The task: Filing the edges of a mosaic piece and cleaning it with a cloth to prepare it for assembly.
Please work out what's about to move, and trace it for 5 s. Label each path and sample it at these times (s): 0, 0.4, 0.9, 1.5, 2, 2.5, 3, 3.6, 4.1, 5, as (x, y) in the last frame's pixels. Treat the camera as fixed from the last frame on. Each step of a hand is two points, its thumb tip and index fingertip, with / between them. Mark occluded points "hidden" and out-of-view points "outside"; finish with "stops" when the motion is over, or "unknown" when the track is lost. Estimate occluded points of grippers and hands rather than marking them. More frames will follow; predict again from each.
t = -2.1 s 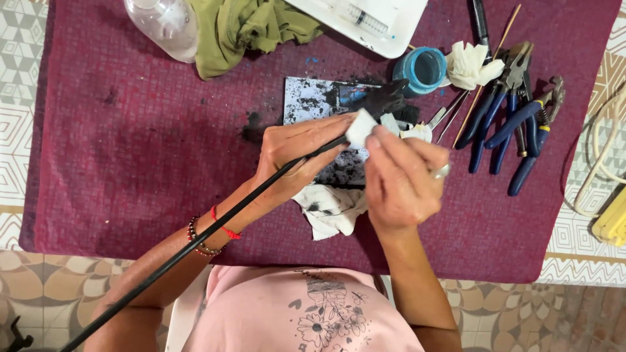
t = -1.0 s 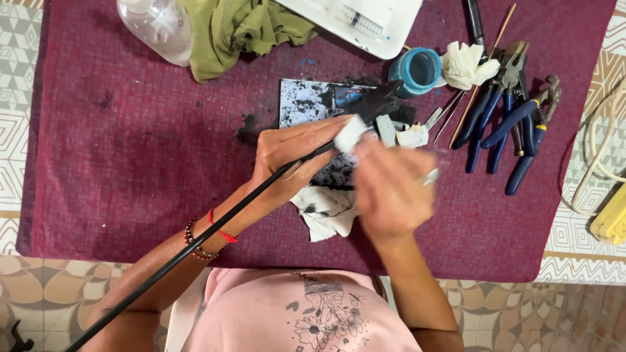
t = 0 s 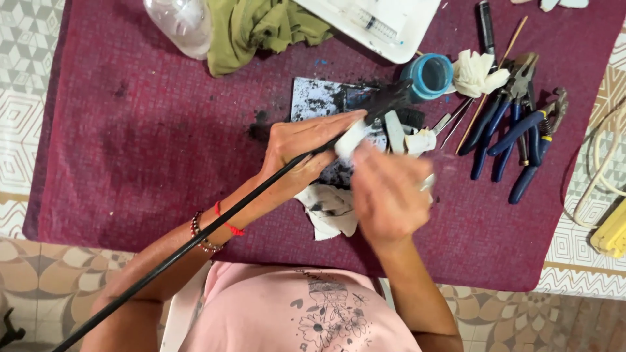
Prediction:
hand-shaped mosaic on a black rod: (352, 127) (360, 126) (361, 124) (363, 127) (363, 131) (371, 115) (352, 132) (383, 91) (384, 88) (361, 112)
small folded white sandpaper piece: (350, 140) (352, 148) (346, 146) (376, 130) (380, 126) (414, 121) (408, 130) (437, 59) (430, 63) (399, 86)
left hand: (352, 137)/(362, 122) (348, 136)/(364, 123) (352, 141)/(361, 126) (357, 140)/(366, 128) (359, 144)/(366, 128) (355, 134)/(370, 117) (371, 147)/(381, 103) (402, 80)/outside (397, 87)/outside (365, 125)/(366, 76)
right hand: (366, 156)/(358, 154) (375, 159)/(363, 155) (385, 158)/(365, 150) (394, 139)/(384, 135) (397, 135)/(383, 134) (418, 136)/(421, 132) (416, 141)/(416, 134) (438, 71)/(444, 67) (419, 74)/(429, 60) (408, 79)/(412, 80)

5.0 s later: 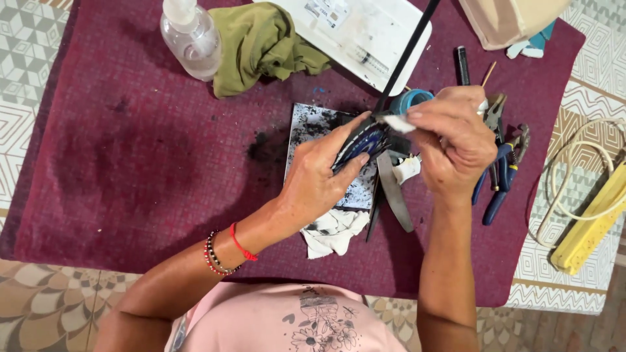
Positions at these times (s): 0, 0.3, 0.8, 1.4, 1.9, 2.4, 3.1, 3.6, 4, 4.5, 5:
hand-shaped mosaic on a black rod: (362, 143) (360, 146) (363, 152) (364, 151) (372, 151) (369, 156) (375, 156) (369, 160) (369, 162) (371, 152) (367, 142)
small folded white sandpaper piece: (397, 122) (396, 128) (390, 135) (403, 126) (424, 125) (409, 133) (418, 121) (409, 137) (405, 142) (424, 123) (461, 133)
left hand: (364, 154)/(368, 112) (363, 156)/(365, 116) (365, 162)/(368, 126) (368, 162)/(367, 124) (371, 163)/(370, 127) (372, 169)/(375, 134) (371, 168)/(372, 132) (373, 170)/(375, 136) (374, 171)/(375, 138) (369, 165)/(370, 129) (354, 162)/(353, 104)
right hand: (404, 117)/(408, 118) (411, 108)/(400, 117) (411, 119)/(403, 118) (421, 117)/(409, 115) (434, 106)/(427, 108) (418, 121)/(407, 128) (434, 109)/(425, 108) (422, 128)/(407, 128) (414, 132)/(407, 127) (441, 113)/(437, 111) (451, 123)/(460, 125)

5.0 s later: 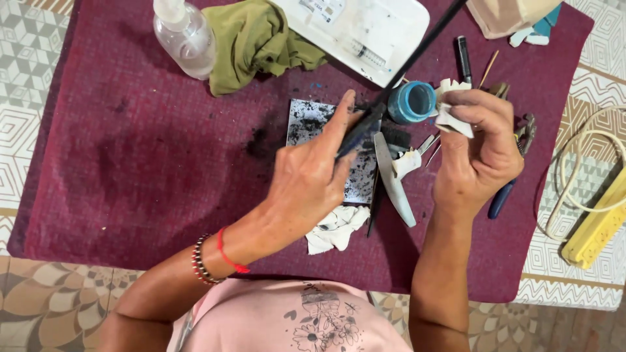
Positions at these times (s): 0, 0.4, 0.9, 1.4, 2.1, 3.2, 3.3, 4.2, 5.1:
hand-shaped mosaic on a black rod: (360, 132) (350, 141) (327, 162) (308, 164) (307, 162) (305, 167) (305, 162) (305, 164) (307, 171)
small folded white sandpaper piece: (454, 119) (401, 81) (424, 67) (404, 119) (343, 138) (319, 164) (326, 152) (323, 159) (321, 164)
left hand: (348, 154)/(342, 93) (334, 168)/(338, 111) (325, 217)/(305, 139) (283, 192)/(291, 177) (283, 189)/(297, 169) stops
right hand: (444, 109)/(452, 111) (388, 85)/(394, 73) (404, 72)/(403, 73) (392, 121)/(404, 101) (356, 136)/(343, 133) (346, 167)/(323, 159) (348, 163)/(326, 151) (345, 158)/(329, 151) (349, 152)/(329, 147)

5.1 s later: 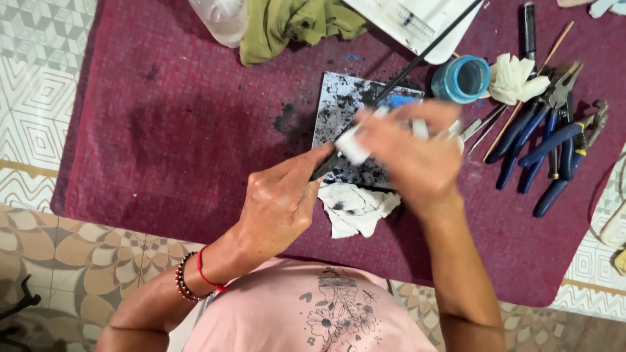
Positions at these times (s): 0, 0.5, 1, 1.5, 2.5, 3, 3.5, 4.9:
hand-shaped mosaic on a black rod: (337, 152) (341, 144) (344, 141) (344, 142) (346, 140) (344, 142) (337, 152) (349, 142)
small folded white sandpaper piece: (353, 145) (345, 147) (396, 107) (383, 110) (377, 122) (375, 119) (353, 141) (365, 167)
right hand: (387, 133)/(363, 127) (380, 145)/(358, 139) (404, 106)/(405, 100) (391, 112)/(382, 112) (390, 130)/(379, 130) (388, 128)/(377, 128) (381, 136)/(370, 131) (360, 168)/(372, 160)

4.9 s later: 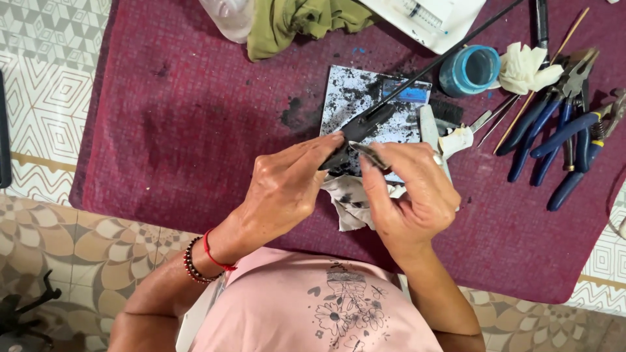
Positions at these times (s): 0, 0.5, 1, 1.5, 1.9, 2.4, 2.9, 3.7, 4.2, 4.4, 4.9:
hand-shaped mosaic on a black rod: (354, 132) (355, 130) (355, 131) (355, 133) (354, 131) (321, 136) (345, 140) (363, 147) (365, 151) (365, 150) (367, 142)
small folded white sandpaper piece: (369, 154) (372, 153) (360, 161) (357, 166) (354, 165) (393, 111) (416, 148) (386, 178) (375, 183) (372, 183) (404, 160)
left hand: (314, 166)/(336, 141) (313, 163)/(336, 140) (313, 164)/(335, 138) (312, 166)/(336, 137) (307, 164)/(336, 137) (302, 164)/(300, 140) (325, 168)/(326, 147) (320, 176)/(344, 165) (319, 178)/(345, 163) (316, 180)/(344, 163) (331, 185)/(344, 157)
right hand: (364, 156)/(376, 148) (367, 158)/(388, 153) (355, 161)/(364, 161) (355, 170)/(363, 166) (356, 170)/(363, 166) (394, 115)/(399, 118) (422, 148)/(421, 150) (385, 185)/(385, 198) (383, 178)/(384, 194) (386, 181)/(377, 193) (403, 165)/(408, 181)

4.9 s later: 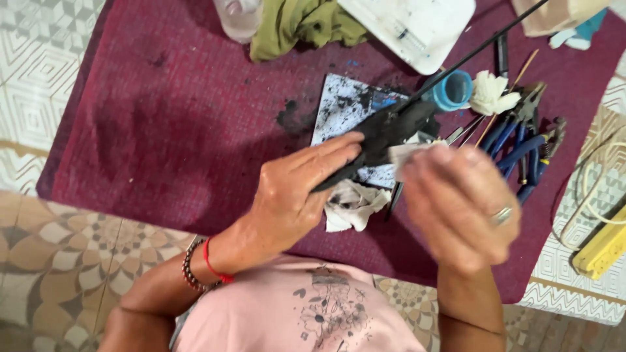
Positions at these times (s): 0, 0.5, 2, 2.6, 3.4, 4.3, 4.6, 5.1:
hand-shaped mosaic on a black rod: (377, 139) (378, 143) (376, 142) (375, 146) (378, 142) (334, 115) (341, 125) (375, 153)
small folded white sandpaper piece: (408, 156) (349, 188) (329, 193) (346, 184) (309, 203) (404, 125) (442, 95) (459, 101)
left hand: (342, 177)/(355, 151) (316, 183)/(358, 153) (341, 175)/(359, 152) (337, 177)/(357, 154) (348, 176)/(359, 149) (316, 138)/(312, 117) (322, 154)/(327, 131) (325, 175)/(363, 159)
right hand: (406, 162)/(412, 175) (354, 200)/(356, 204) (342, 211)/(340, 198) (336, 209)/(339, 197) (335, 223)/(338, 204) (406, 133)/(406, 135) (435, 101)/(433, 97) (465, 102)/(453, 104)

